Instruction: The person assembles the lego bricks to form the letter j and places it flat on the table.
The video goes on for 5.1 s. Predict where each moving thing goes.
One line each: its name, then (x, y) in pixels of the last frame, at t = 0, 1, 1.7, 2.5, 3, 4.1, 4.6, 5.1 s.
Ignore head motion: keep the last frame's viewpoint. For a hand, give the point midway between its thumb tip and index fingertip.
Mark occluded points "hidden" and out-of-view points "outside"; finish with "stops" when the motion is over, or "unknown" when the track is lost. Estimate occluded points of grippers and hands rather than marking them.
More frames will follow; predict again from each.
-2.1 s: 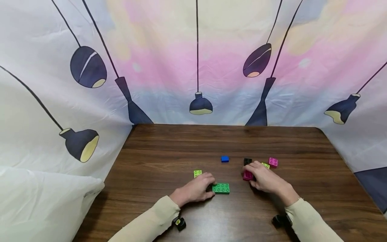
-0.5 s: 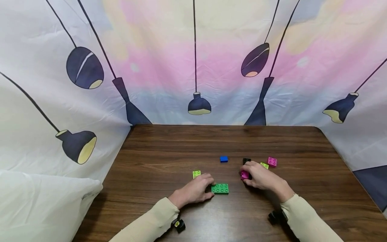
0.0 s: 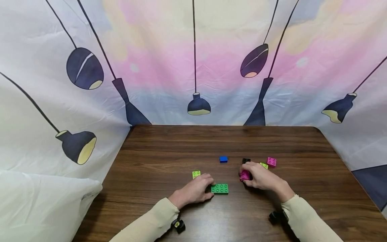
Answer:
pink square lego brick: (245, 175) (245, 176) (246, 175) (245, 176) (244, 180) (240, 183) (239, 185) (237, 188)
right hand: (237, 179) (237, 177) (238, 178) (238, 179) (236, 182) (233, 186) (231, 187) (229, 190)

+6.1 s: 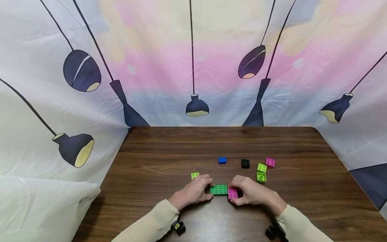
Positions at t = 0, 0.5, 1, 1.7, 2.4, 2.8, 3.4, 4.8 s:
pink square lego brick: (233, 193) (232, 193) (232, 193) (229, 193) (228, 191) (228, 192) (229, 188) (228, 186)

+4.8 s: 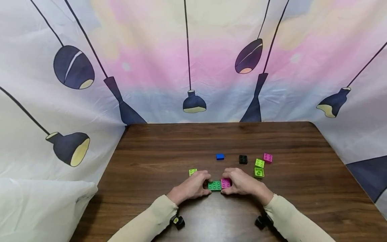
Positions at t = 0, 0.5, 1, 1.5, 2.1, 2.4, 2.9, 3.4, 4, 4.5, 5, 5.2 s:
left hand: (207, 190) (207, 189) (207, 187) (201, 176) (193, 172) (191, 172) stops

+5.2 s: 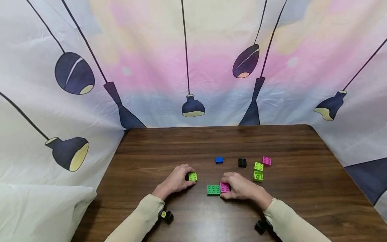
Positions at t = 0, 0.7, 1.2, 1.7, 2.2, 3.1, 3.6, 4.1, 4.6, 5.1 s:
lime green square lego brick: (193, 177) (193, 176) (194, 175) (195, 174) (196, 175) (199, 177) (201, 180) (203, 182) (205, 183) (206, 184)
left hand: (190, 178) (190, 178) (191, 177) (193, 177) (194, 177) (197, 179) (199, 181) (202, 184) (204, 186) (204, 186)

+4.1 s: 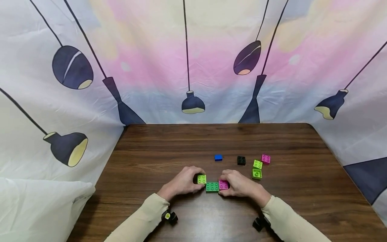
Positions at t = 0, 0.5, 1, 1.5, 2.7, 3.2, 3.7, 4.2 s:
left hand: (201, 181) (202, 183) (203, 184) (204, 185) (204, 187) (204, 189) stops

